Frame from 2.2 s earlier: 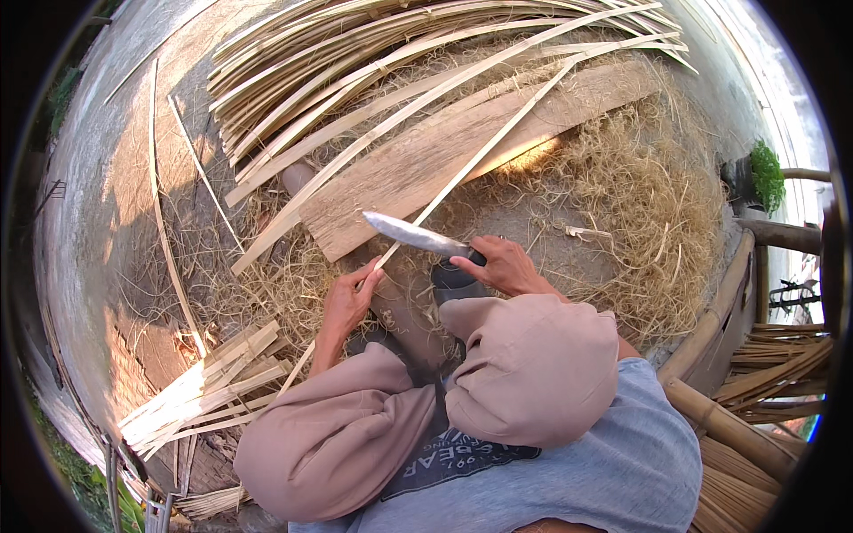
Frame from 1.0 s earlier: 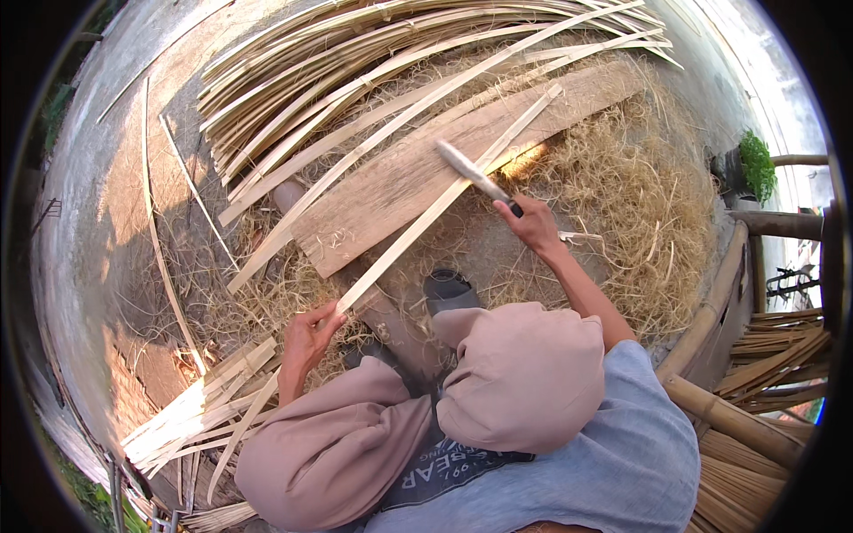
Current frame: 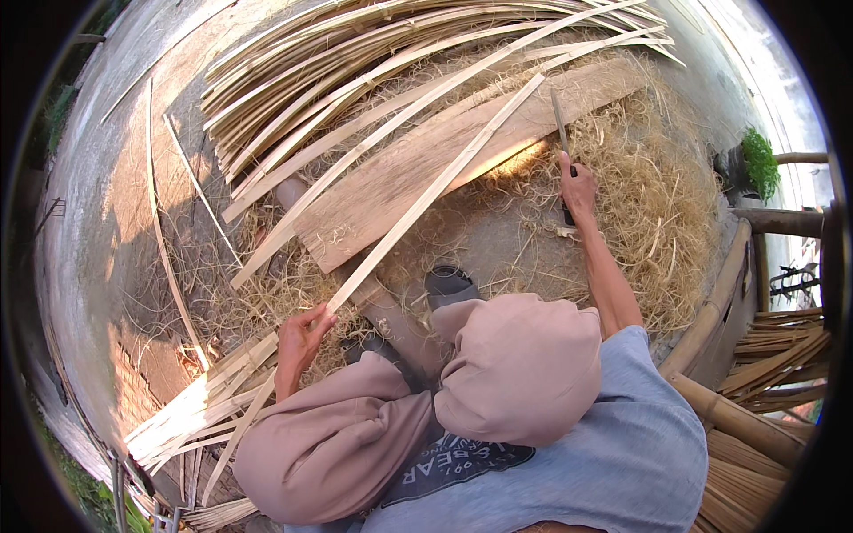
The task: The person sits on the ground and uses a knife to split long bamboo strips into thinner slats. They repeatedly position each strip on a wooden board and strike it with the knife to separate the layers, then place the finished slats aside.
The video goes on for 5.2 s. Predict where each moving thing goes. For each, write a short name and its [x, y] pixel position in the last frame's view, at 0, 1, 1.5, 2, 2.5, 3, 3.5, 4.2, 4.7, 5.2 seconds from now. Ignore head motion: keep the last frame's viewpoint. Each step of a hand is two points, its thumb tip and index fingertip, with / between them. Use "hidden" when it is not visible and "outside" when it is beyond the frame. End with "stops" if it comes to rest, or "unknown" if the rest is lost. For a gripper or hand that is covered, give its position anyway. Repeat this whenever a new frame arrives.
knife with black handle: [564, 144] [525, 150] [444, 214] [429, 230] [471, 177] [545, 135] [557, 134] [466, 205] [442, 202] [498, 171]
long bamboo strip: [381, 251] [368, 269] [384, 250] [385, 254] [386, 253] [381, 258] [387, 254] [373, 263] [382, 269] [384, 265]
left hand: [336, 312]/[327, 299] [302, 361]/[294, 346] [389, 263]/[375, 246] [376, 259]/[374, 259] [376, 258]/[380, 261] [376, 266]/[374, 264] [373, 266]/[375, 271] [366, 258]/[375, 287] [377, 274]/[373, 304] [377, 271]/[371, 302]
right hand: [557, 159]/[565, 188] [517, 166]/[534, 190] [461, 233]/[482, 248] [464, 226]/[485, 233] [477, 208]/[500, 218] [533, 148]/[544, 174] [540, 144]/[553, 169] [470, 230]/[478, 236] [457, 234]/[480, 236] [483, 215]/[502, 227]

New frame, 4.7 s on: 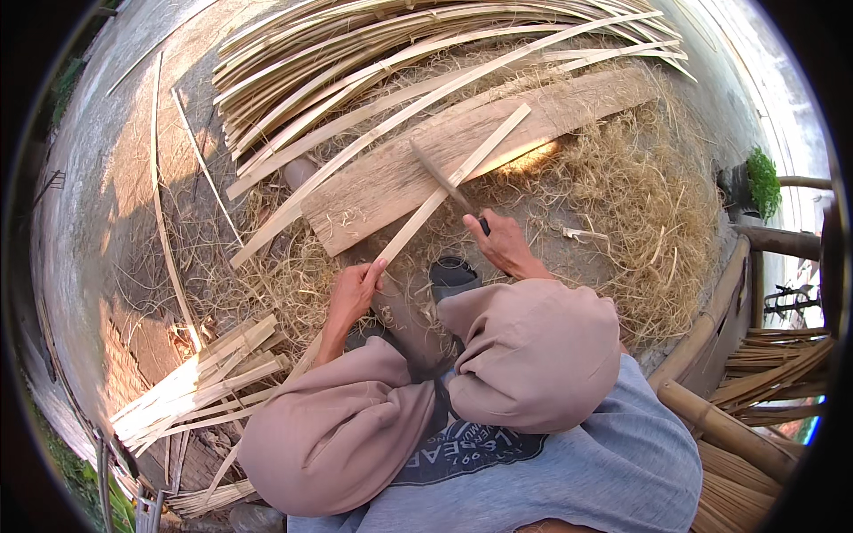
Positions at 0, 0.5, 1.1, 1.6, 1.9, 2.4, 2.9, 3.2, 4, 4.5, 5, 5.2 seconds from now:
knife with black handle: [453, 192] [511, 167] [524, 148] [535, 139] [510, 144] [494, 158] [544, 137] [532, 147] [496, 151] [475, 157] [391, 245] [432, 190]
long bamboo strip: [388, 255] [391, 251] [387, 249] [389, 247] [385, 248] [391, 244] [390, 240] [389, 243] [373, 267] [391, 231] [379, 234] [376, 233]
left hand: [383, 259]/[376, 290] [383, 257]/[374, 288] [372, 267]/[364, 298] [375, 263]/[366, 293] [372, 267]/[364, 296] [392, 257]/[382, 235] [388, 251]/[381, 239] [387, 253]/[381, 238] [344, 325]/[329, 301] [364, 272]/[360, 262] [365, 264]/[349, 279] [357, 269]/[343, 284]
right hand: [467, 225]/[487, 229] [494, 209]/[510, 222] [514, 176]/[527, 195] [526, 161]/[540, 176] [531, 163]/[545, 180] [494, 192]/[509, 206] [532, 161]/[543, 182] [530, 172]/[543, 191] [495, 176]/[511, 194] [492, 183]/[512, 195] [428, 254]/[454, 252] [453, 223]/[479, 224]

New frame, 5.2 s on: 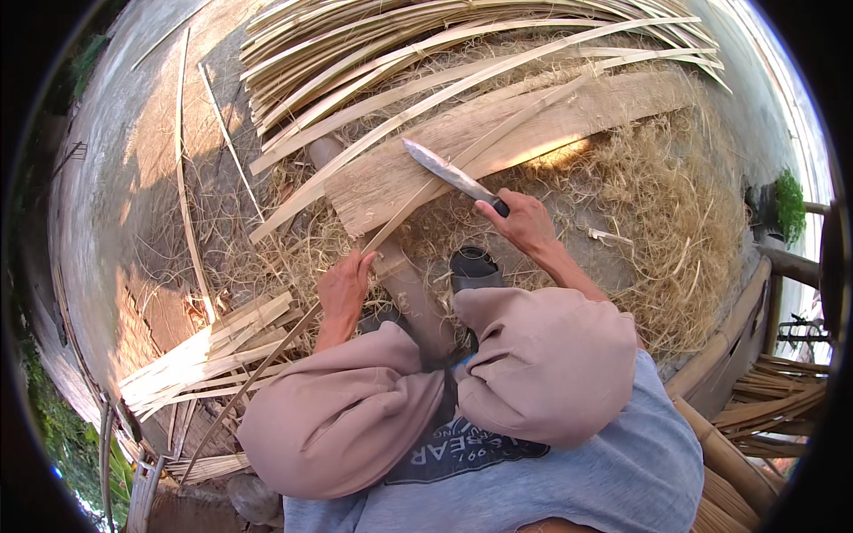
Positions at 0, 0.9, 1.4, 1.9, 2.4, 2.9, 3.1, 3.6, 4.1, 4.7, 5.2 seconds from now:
knife with black handle: [458, 179] [576, 131] [560, 124] [559, 156] [559, 156] [559, 156] [568, 144] [567, 143] [619, 206] [506, 157] [485, 190]
long bamboo strip: [399, 219] [373, 233] [320, 292] [220, 361] [225, 384] [198, 373] [198, 373] hidden hidden hidden hidden
long bamboo strip: [444, 93] [444, 93] [444, 93] [444, 93] [444, 93] [444, 93] [444, 93] [499, 67] [523, 83] [535, 115] [535, 130]
left hand: [378, 253]/[363, 266] [296, 329]/[288, 342] [262, 372]/[254, 384] [248, 356]/[268, 359] [314, 316]/[327, 305] [223, 357]/[226, 367] [245, 264]/[238, 257] [305, 187]/[294, 186] [327, 227]/[322, 250] [394, 237]/[384, 267] [384, 255]/[376, 285]
right hand: [478, 214]/[504, 216] [569, 149]/[579, 170] [495, 128]/[498, 100] [375, 262]/[388, 247] [379, 293]/[390, 288] [498, 188]/[496, 194] [575, 179]/[590, 165] [568, 185]/[585, 179] [608, 210]/[597, 214] [504, 182]/[519, 197] [501, 214]/[523, 217]

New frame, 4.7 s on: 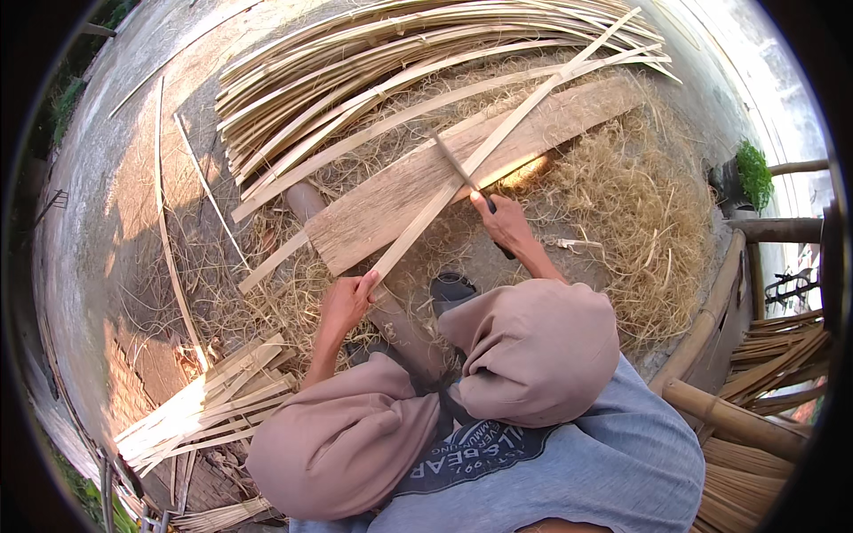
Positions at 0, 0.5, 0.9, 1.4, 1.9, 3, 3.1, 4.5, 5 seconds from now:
knife with black handle: [471, 183] [454, 216] [518, 168] [479, 204] [598, 153] [587, 134] [592, 130] [522, 149] [399, 266]
long bamboo strip: [494, 140] [496, 154] [491, 150] [481, 173] [470, 194] [453, 190] [454, 187] [488, 154] [489, 153]
left hand: [375, 272]/[368, 302] [367, 290]/[362, 320] [358, 304]/[354, 332] [310, 359]/[308, 383] [277, 401]/[275, 424] [301, 390]/[290, 379] [304, 384]/[293, 372] [357, 284]/[343, 263] [368, 279]/[359, 295]
right hand: [472, 207]/[489, 219] [473, 237]/[494, 238] [495, 206]/[511, 218] [512, 205]/[530, 218] [578, 160]/[583, 186] [571, 149]/[584, 174] [578, 149]/[590, 174] [532, 167]/[548, 186] [438, 269]/[465, 269]

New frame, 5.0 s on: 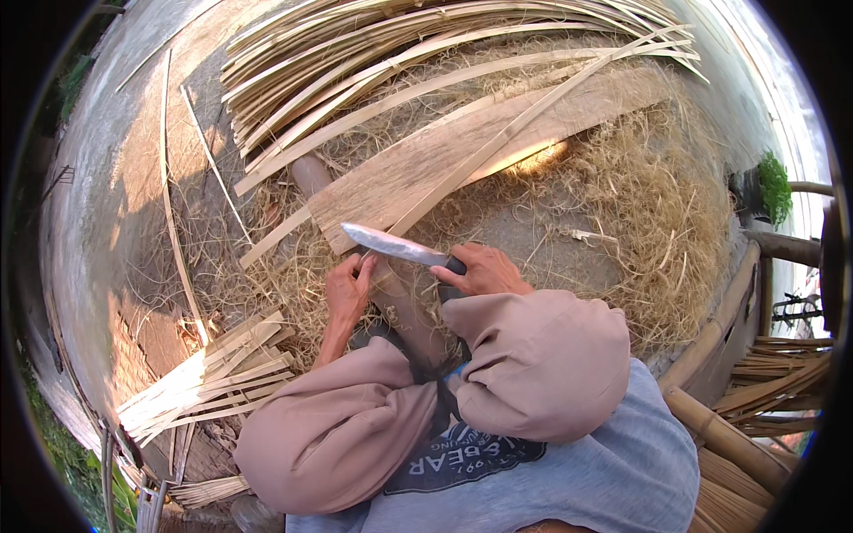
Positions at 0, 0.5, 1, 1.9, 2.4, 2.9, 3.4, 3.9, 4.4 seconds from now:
knife with black handle: [405, 249] [428, 237] [481, 185] [590, 136] [552, 137] [568, 129] [589, 131] [507, 159] [466, 192]
long bamboo strip: [508, 135] [516, 132] [532, 125] [533, 120] [529, 123] [528, 120] [525, 125] [519, 125] [494, 145]
left hand: [373, 257]/[363, 273] [376, 261]/[363, 279] [388, 260]/[381, 235] [382, 249]/[381, 252] [380, 249]/[376, 265] [382, 258]/[372, 269] [377, 258]/[373, 278] [376, 246]/[375, 274] [339, 274]/[336, 299]
right hand: [446, 253]/[474, 254] [468, 242]/[494, 242] [490, 215]/[508, 230] [573, 144]/[579, 171] [542, 160]/[557, 181] [561, 156]/[573, 182] [569, 147]/[577, 176] [515, 193]/[536, 208] [500, 208]/[521, 219]

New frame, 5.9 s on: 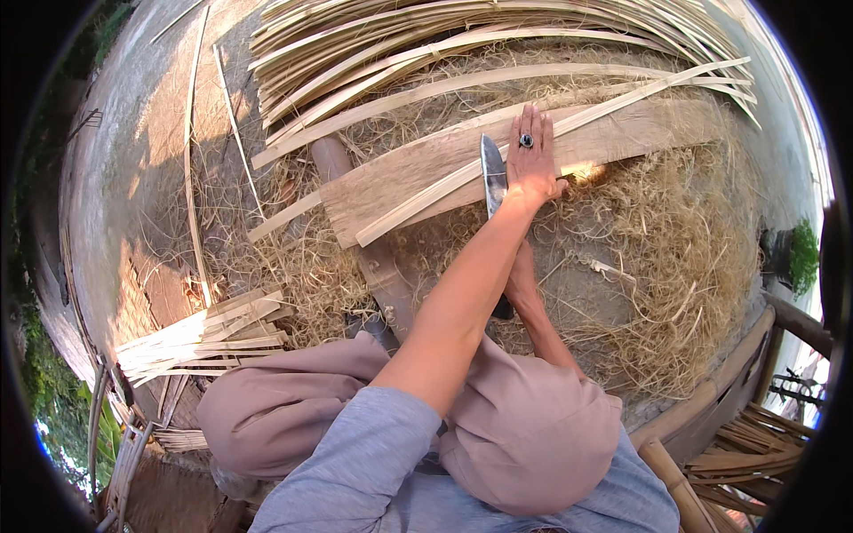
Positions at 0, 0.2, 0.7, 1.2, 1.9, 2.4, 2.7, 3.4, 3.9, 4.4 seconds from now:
knife with black handle: [496, 200] [444, 236] [463, 220] [382, 307] [475, 187] [404, 263] [480, 201] [405, 282] [404, 271] [403, 267]
long bamboo strip: [562, 127] [559, 123] [556, 129] [552, 126] [552, 124] [552, 125] [549, 130] stops
left hand: [563, 179]/[542, 115] [546, 176]/[539, 115] [549, 173]/[545, 117] [560, 164]/[543, 122] [548, 133]/[546, 130] [547, 134]/[544, 128] [545, 142]/[535, 130] [542, 143]/[534, 135] [550, 133]/[536, 133] [547, 142]/[535, 148]
right hand: [479, 244]/[482, 242] [446, 273]/[452, 261] [439, 282]/[444, 272] [417, 306]/[422, 295] [465, 251]/[463, 259] [439, 275]/[442, 263] [458, 268]/[463, 252] [428, 301]/[429, 283] [433, 299]/[436, 289] [419, 288]/[427, 281]

